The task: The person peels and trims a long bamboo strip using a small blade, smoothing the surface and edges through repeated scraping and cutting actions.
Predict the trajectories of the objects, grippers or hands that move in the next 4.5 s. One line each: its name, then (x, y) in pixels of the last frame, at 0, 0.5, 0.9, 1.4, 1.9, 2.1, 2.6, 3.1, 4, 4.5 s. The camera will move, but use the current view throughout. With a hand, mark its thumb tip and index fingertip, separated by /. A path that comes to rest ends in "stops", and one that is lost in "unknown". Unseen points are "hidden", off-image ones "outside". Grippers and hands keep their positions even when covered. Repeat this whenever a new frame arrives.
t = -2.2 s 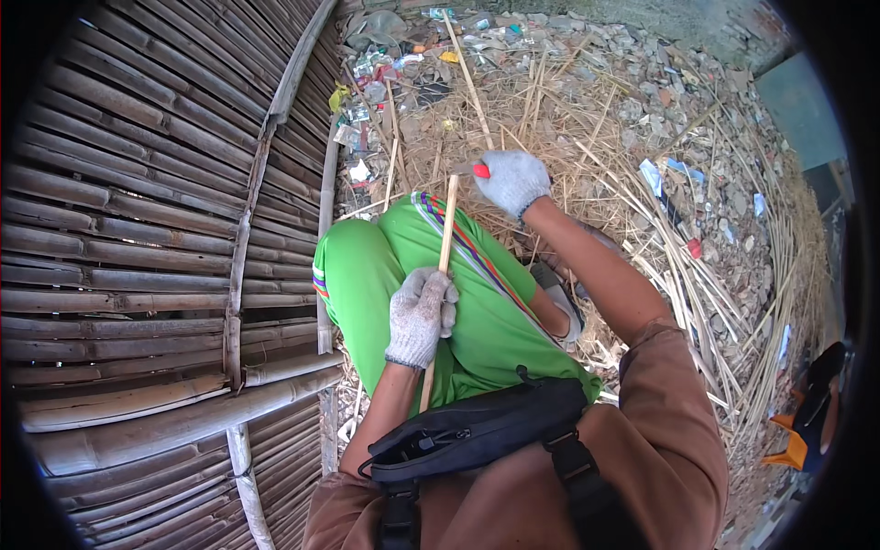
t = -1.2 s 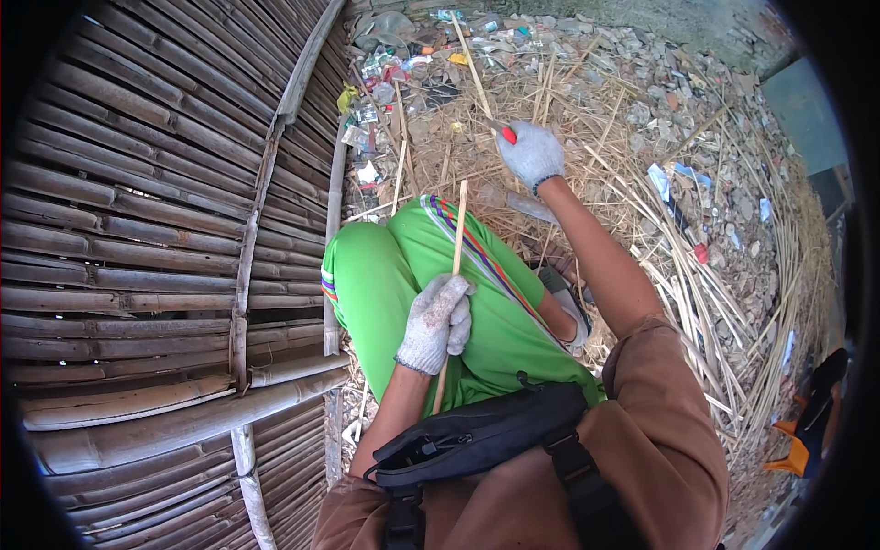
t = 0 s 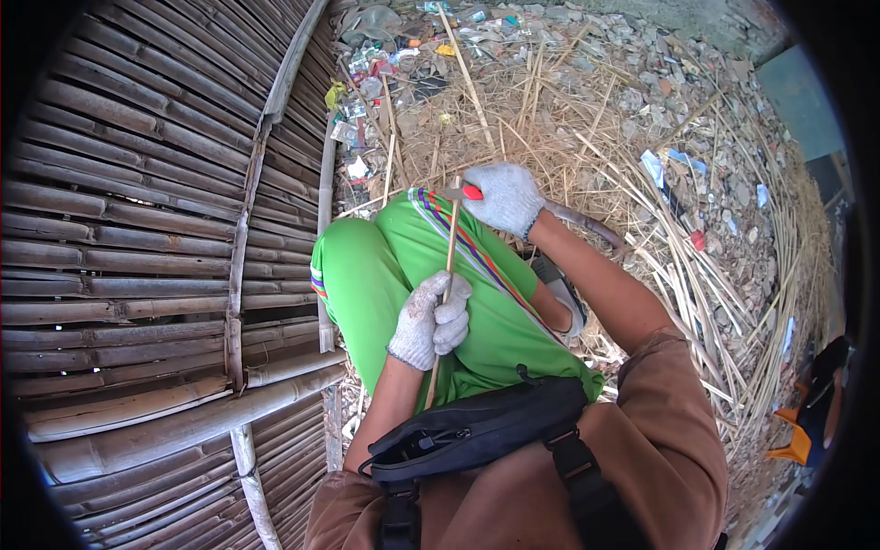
long bamboo strip: (445, 291) (441, 287) (441, 289) (442, 305) (433, 278) (435, 278) (439, 278) (433, 277) (431, 268) (429, 268)
small red-handled knife: (472, 192) (484, 177) (464, 187) (481, 171) (486, 185) (476, 199) (490, 149) (461, 197) (494, 134) (459, 173)
left hand: (441, 275)/(462, 294) (447, 266)/(457, 271) (452, 266)/(458, 273) (458, 272)/(463, 276) (444, 264)/(450, 261) (446, 263)/(452, 262) (449, 264)/(451, 256) (441, 261)/(449, 258) (436, 251)/(447, 252) (430, 251)/(445, 254)
right hand: (464, 197)/(477, 194) (475, 177)/(490, 180) (461, 187)/(475, 186) (450, 180)/(459, 194) (466, 191)/(491, 187) (471, 205)/(488, 198) (495, 148)/(506, 146) (464, 201)/(476, 193) (488, 139)/(500, 137) (455, 176)/(471, 172)

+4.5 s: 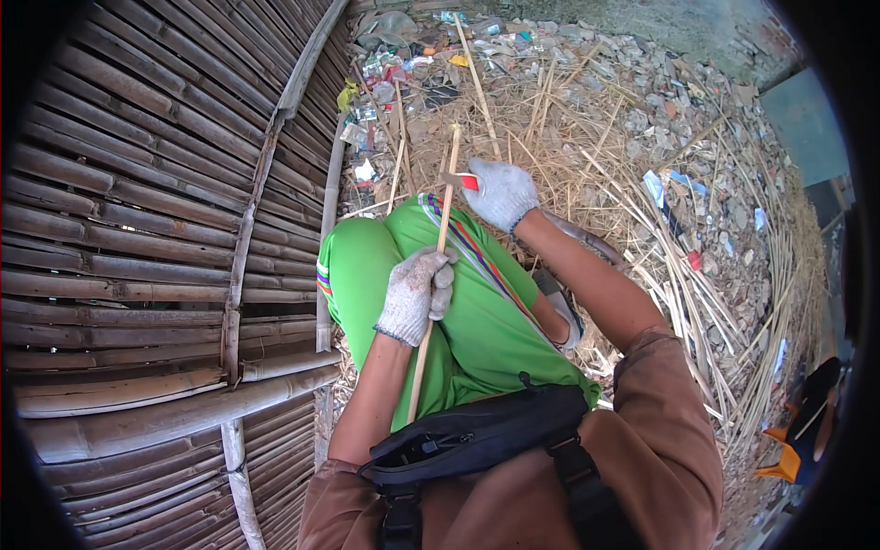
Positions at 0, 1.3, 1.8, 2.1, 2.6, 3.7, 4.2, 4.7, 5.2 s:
long bamboo strip: (436, 272) (469, 212) (525, 154) (480, 204) (379, 203) (391, 211) (400, 189) (361, 197) (351, 209)
small red-handled knife: (469, 181) (520, 160) (626, 69) (635, 59) (550, 138) (484, 234) (477, 230) (467, 225) (425, 230)
left hand: (438, 255)/(452, 260) (414, 333)/(415, 310) (387, 370)/(397, 339) (286, 418)/(342, 379) (306, 190)/(329, 156) (389, 176)/(396, 166) (365, 139)/(388, 131) (278, 218)/(351, 169) (264, 244)/(332, 208)
right hand: (465, 184)/(480, 181) (495, 152)/(482, 169) (596, 45)/(573, 66) (607, 34)/(586, 52) (533, 115)/(523, 141) (471, 235)/(469, 249) (475, 226)/(474, 237) (467, 233)/(465, 228) (425, 238)/(428, 233)

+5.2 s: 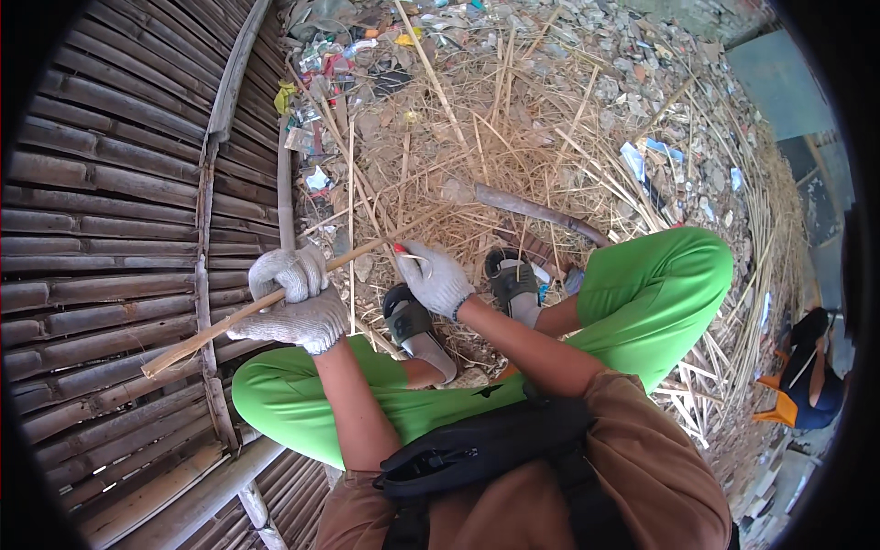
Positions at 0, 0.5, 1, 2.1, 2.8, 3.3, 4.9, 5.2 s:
long bamboo strip: (316, 271) (327, 276) (335, 276) (350, 263) (356, 297) (401, 323) (365, 305) (373, 317)
small red-handled knife: (399, 249) (378, 267) (390, 260) (466, 257) (460, 251) (465, 254) (376, 290) (384, 285)
left hand: (226, 338)/(294, 274) (229, 351)/(289, 281) (244, 358)/(311, 308) (267, 282)/(310, 270) (218, 283)/(244, 226) (187, 357)/(217, 272) (264, 352)/(253, 295) (252, 349)/(243, 297)
right hand: (401, 260)/(403, 250) (382, 276)/(386, 269) (393, 269)/(393, 257) (460, 252)/(464, 259) (459, 262)/(461, 261) (463, 262)/(468, 263) (384, 300)/(382, 288) (387, 297)/(390, 291)

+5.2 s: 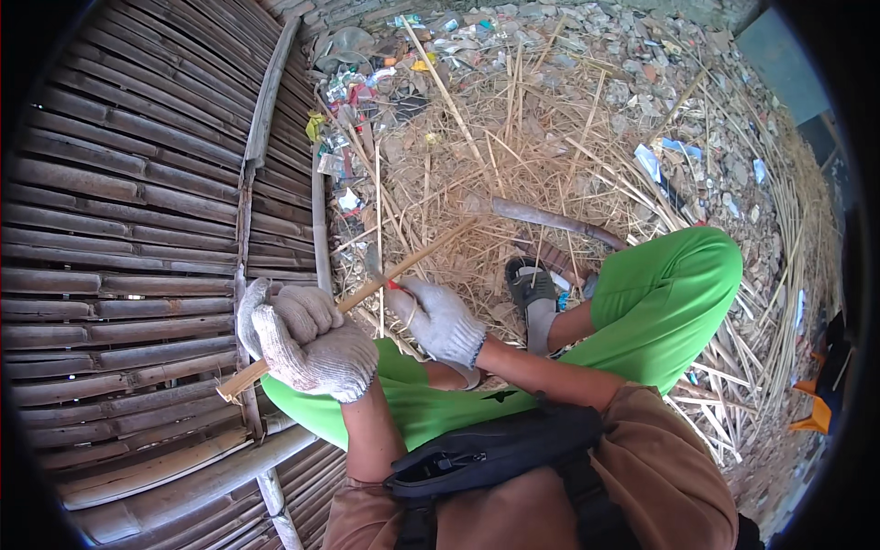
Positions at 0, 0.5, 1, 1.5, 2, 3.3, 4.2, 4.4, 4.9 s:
long bamboo strip: (357, 297) (354, 293) (357, 288) (347, 290) (348, 280) (350, 281) (351, 288) stops
small red-handled knife: (390, 285) (374, 299) (427, 260) (449, 260) (466, 253) (385, 282) (392, 287) (408, 273) (390, 285)
left hand: (261, 315)/(257, 277) (247, 313)/(244, 287) (241, 313)/(241, 288) (247, 325)/(246, 293) (229, 312)/(236, 275) (255, 332)/(273, 294) (272, 332)/(283, 291) (281, 339)/(290, 294) (280, 344)/(290, 314)
right hand: (391, 294)/(398, 291) (383, 305)/(388, 301) (415, 272)/(422, 277) (446, 263)/(455, 269) (464, 254)/(468, 261) (396, 283)/(401, 281) (392, 297)/(404, 295) (399, 285)/(408, 287) (398, 287)/(408, 292)

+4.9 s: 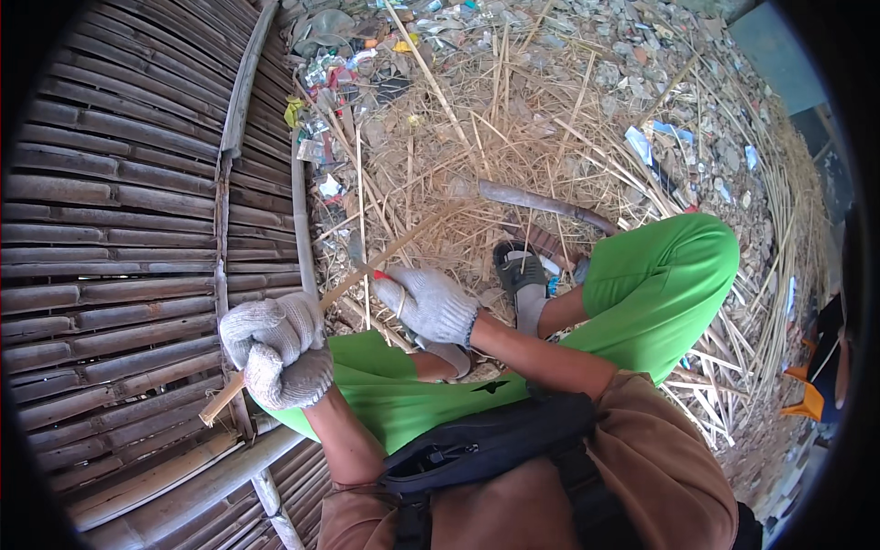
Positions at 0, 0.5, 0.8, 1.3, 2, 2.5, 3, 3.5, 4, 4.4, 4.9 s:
long bamboo strip: (340, 289) (347, 289) (336, 283) (343, 285) (342, 287) (340, 292) (339, 288) (337, 289) (336, 279) (349, 265) (361, 295)
small red-handled knife: (377, 275) (439, 238) (373, 276) (378, 275) (351, 303) (387, 269) (374, 275) (378, 270) (443, 264) (455, 252) (452, 250)
left hand: (261, 353)/(270, 319) (264, 358)/(271, 318) (230, 328)/(226, 288) (240, 337)/(233, 296) (222, 329)/(228, 314) (216, 327)/(233, 325) (212, 327)/(242, 344) (215, 331)/(237, 343) (201, 382)/(206, 295) (190, 358)/(207, 270) (188, 418)/(241, 353)
right hand: (385, 277)/(396, 281) (427, 240)/(435, 254) (372, 283)/(386, 288) (379, 283)/(395, 292) (359, 308)/(373, 306) (378, 281)/(390, 285) (381, 275)/(394, 283) (386, 271)/(398, 278) (437, 265)/(451, 275) (451, 256)/(461, 265) (450, 253)/(459, 261)

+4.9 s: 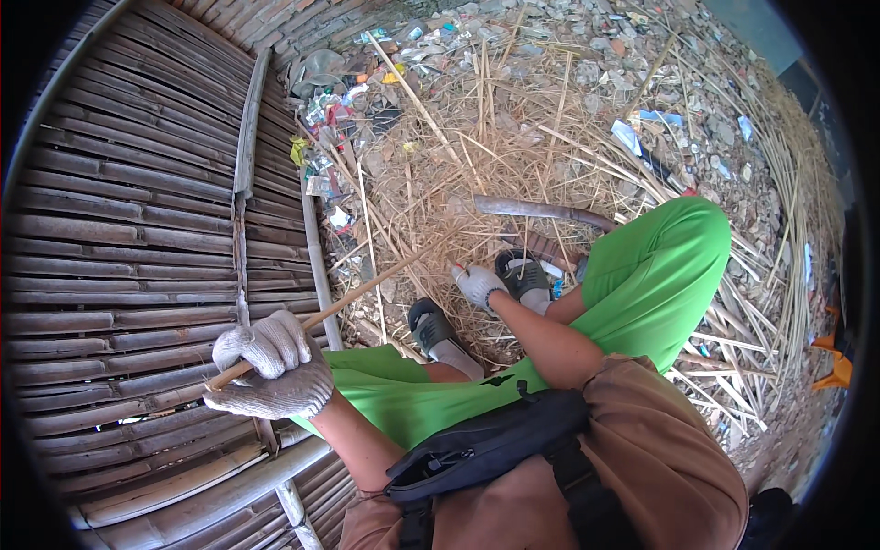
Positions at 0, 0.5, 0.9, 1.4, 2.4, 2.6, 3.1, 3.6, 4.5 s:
long bamboo strip: (341, 302) (345, 293) (346, 310) (327, 308) (336, 292) (332, 292) (314, 294) (291, 307) (270, 307)
small red-handled knife: (455, 267) (458, 268) (450, 255) (390, 276) (447, 229) (452, 225) (371, 264) (354, 258) (432, 257)
machete: (549, 210) (549, 210) (549, 210) (549, 210) (549, 210) (549, 210) (549, 210) (549, 210) (527, 213)
left hand: (204, 402)/(247, 350) (207, 410)/(247, 358) (226, 446)/(285, 393) (201, 411)/(241, 374) (194, 392)/(218, 341) (191, 393)/(223, 355) (187, 381)/(217, 352) (180, 374)/(194, 351) (180, 373)/(189, 341)
right hand: (452, 270)/(464, 277) (453, 272)/(467, 284) (447, 259)/(459, 267) (401, 281)/(412, 284) (446, 234)/(455, 242) (453, 227)/(466, 237) (381, 274)/(398, 283) (373, 260)/(381, 269) (574, 220)/(578, 206)

